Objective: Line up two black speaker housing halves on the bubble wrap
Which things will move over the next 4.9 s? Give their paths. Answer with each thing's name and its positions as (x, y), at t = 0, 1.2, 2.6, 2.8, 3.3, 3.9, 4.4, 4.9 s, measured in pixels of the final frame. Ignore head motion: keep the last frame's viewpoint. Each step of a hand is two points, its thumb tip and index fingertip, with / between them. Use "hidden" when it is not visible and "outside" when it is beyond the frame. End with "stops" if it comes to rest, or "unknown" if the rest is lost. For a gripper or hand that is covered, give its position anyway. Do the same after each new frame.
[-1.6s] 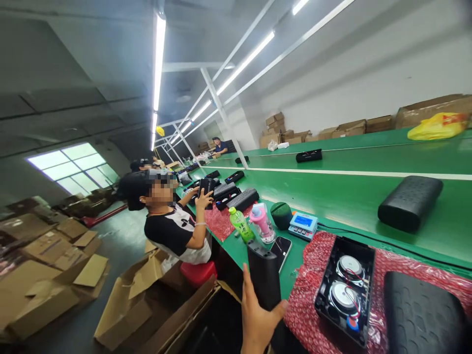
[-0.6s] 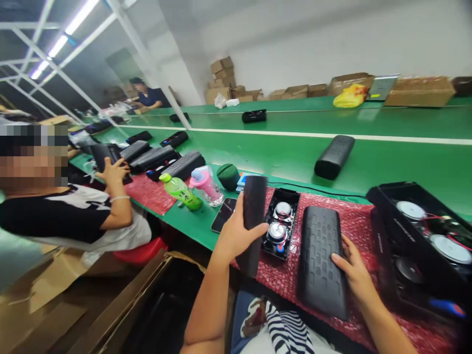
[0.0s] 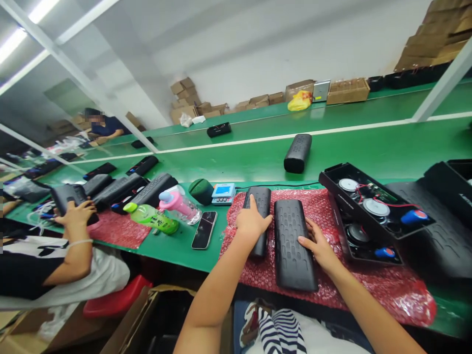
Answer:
black speaker housing cover: (257, 218) (257, 216) (254, 265) (254, 268) (253, 259) stops
black textured speaker housing: (294, 244) (295, 240) (292, 259) (290, 261) (290, 256) (289, 254) stops
left hand: (272, 215)/(249, 195) (270, 214)/(248, 195) (250, 252)/(245, 235) (248, 251)/(238, 237) (254, 256)/(239, 236) stops
right hand: (300, 236)/(303, 219) (300, 237)/(305, 219) (290, 255)/(294, 230) (296, 259)/(300, 228) (288, 253)/(299, 228) stops

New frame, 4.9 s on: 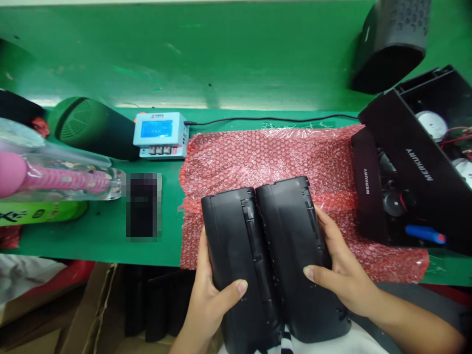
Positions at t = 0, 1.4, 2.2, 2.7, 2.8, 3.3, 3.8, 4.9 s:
black speaker housing cover: (237, 268) (237, 271) (239, 274) (238, 278) (239, 277) (241, 279) (240, 279) (239, 274)
left hand: (243, 277)/(206, 226) (242, 278)/(207, 226) (232, 272)/(207, 223) (210, 236)/(199, 202) (209, 234)/(199, 203) (216, 233)/(196, 203) (224, 242)/(197, 202) (239, 243)/(203, 199)
right hand: (304, 261)/(315, 208) (303, 261)/(315, 210) (309, 256)/(312, 208) (303, 224)/(306, 189) (304, 222)/(305, 190) (304, 221)/(307, 190) (304, 228)/(308, 191) (297, 234)/(304, 186)

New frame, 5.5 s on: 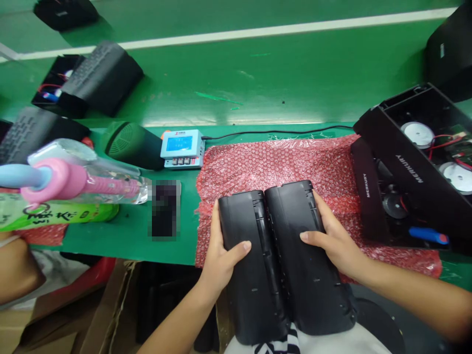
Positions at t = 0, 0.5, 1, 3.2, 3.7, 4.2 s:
black speaker housing cover: (249, 265) (251, 266) (250, 267) (246, 219) (247, 242) (249, 274)
left hand: (249, 239)/(219, 200) (250, 238)/(219, 201) (249, 239)/(219, 202) (262, 266)/(221, 212) unknown

